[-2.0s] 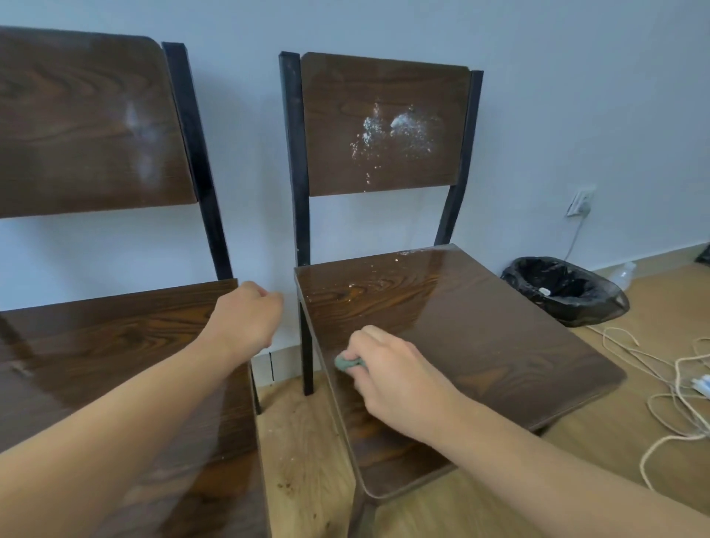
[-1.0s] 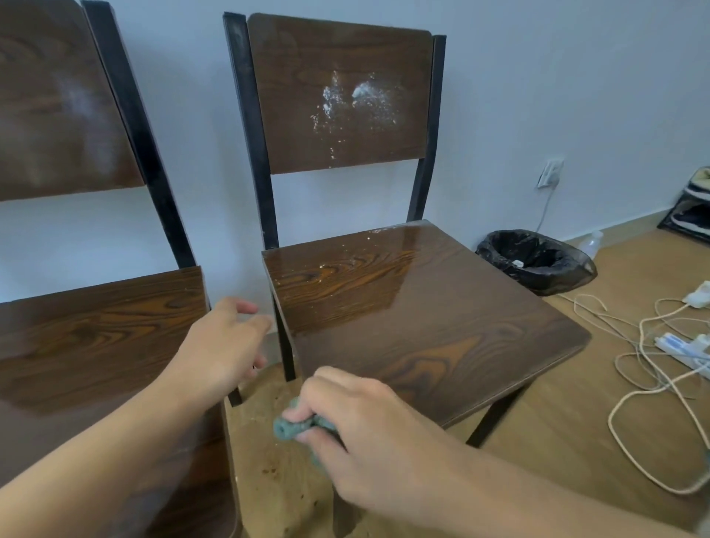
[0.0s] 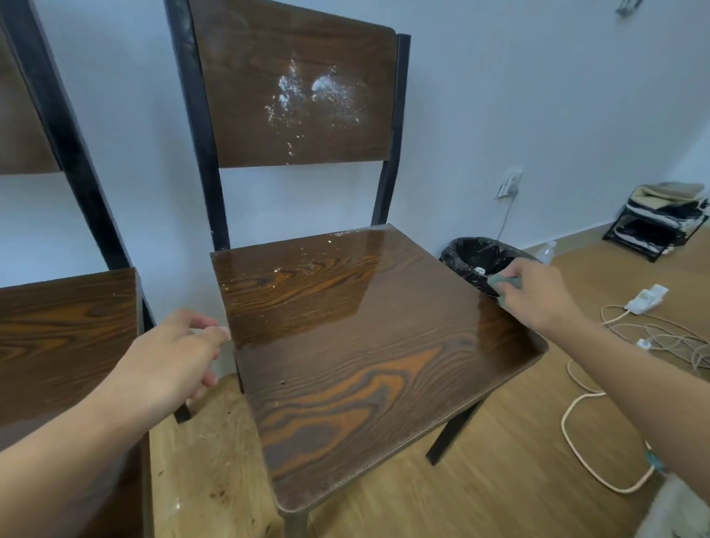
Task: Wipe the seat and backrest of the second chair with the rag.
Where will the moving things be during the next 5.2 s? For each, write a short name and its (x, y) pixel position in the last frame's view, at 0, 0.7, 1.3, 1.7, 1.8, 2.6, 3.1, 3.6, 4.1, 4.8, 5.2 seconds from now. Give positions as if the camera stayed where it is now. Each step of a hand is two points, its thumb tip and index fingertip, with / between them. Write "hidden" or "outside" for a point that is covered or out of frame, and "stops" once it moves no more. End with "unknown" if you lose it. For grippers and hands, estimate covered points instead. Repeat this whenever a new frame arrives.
green rag: (501, 283) (287, 453) (381, 415) (536, 302) (497, 307) (285, 252) (391, 224) (310, 225) (200, 273) (410, 226) (380, 228)
left hand: (227, 325)/(220, 324) (213, 319)/(216, 324) (254, 357)/(250, 373) (239, 359)/(235, 370) (229, 360)/(229, 366) (213, 285)/(211, 287) (188, 283)/(191, 290) (188, 277)/(182, 275) (160, 267)/(163, 269) (195, 274)/(190, 274) (205, 266)/(202, 264)
right hand: (505, 285)/(505, 289) (276, 446)/(275, 455) (384, 417)/(387, 417) (534, 305)/(536, 307) (496, 307)/(498, 307) (292, 255)/(287, 252) (395, 224)/(394, 224) (315, 224)/(312, 224) (212, 275)/(200, 272) (409, 223)/(407, 223) (436, 244)/(441, 244)

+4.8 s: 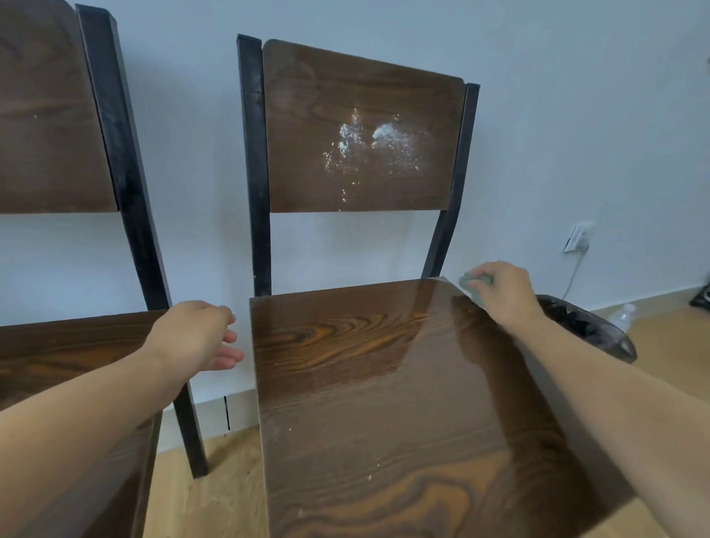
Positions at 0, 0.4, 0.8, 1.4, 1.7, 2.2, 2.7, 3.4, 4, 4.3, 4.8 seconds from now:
green rag: (473, 284) (437, 284) (401, 285) outside (381, 319) outside (281, 312) (364, 325) outside (310, 494) (437, 245)
left hand: (235, 323)/(230, 322) (247, 314)/(243, 311) (243, 322)/(243, 321) (207, 340)/(210, 341) (225, 360)/(229, 364) (234, 440)/(229, 451) (212, 380)/(212, 381) (254, 396)/(255, 398) (237, 462)/(237, 465) (247, 382)/(244, 396) (250, 188)/(235, 197)
right hand: (472, 281)/(468, 281) (501, 307)/(506, 306) (400, 282)/(400, 279) outside (377, 311)/(371, 309) outside (277, 309)/(272, 304) (359, 313)/(354, 310) outside (298, 463)/(280, 451) (442, 253)/(438, 240)

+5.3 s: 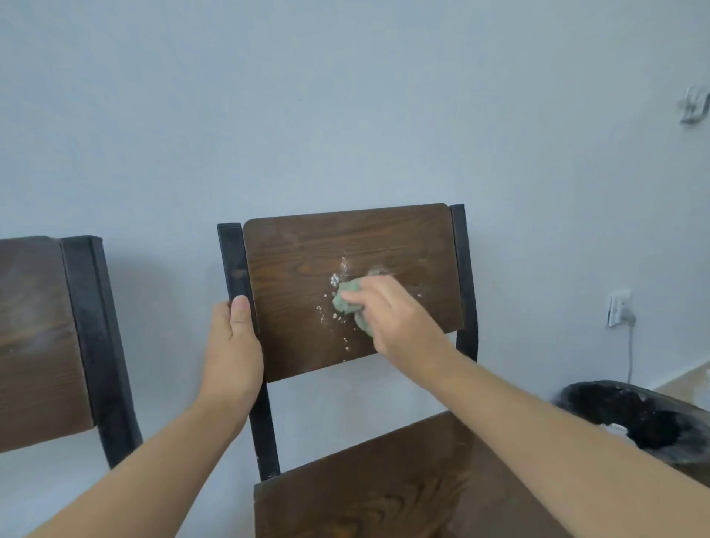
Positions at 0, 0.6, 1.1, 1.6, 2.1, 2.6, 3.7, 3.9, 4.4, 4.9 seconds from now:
green rag: (349, 301) (264, 335) (454, 277) (426, 311) (434, 347) (282, 479) (505, 453) (657, 469) (563, 458) outside
left hand: (237, 297)/(260, 313) (233, 298)/(259, 311) (232, 298)/(254, 303) (233, 299)/(257, 307) (237, 295)/(254, 303) (166, 456)/(181, 458) outside outside outside outside
right hand: (370, 304)/(360, 296) (295, 331)/(276, 329) (460, 285)/(455, 273) (427, 320)/(425, 310) (440, 351)/(439, 341) (277, 483)/(286, 464) (543, 469)/(525, 443) (682, 471)/(677, 465) (557, 434)/(543, 430) outside/(159, 519)

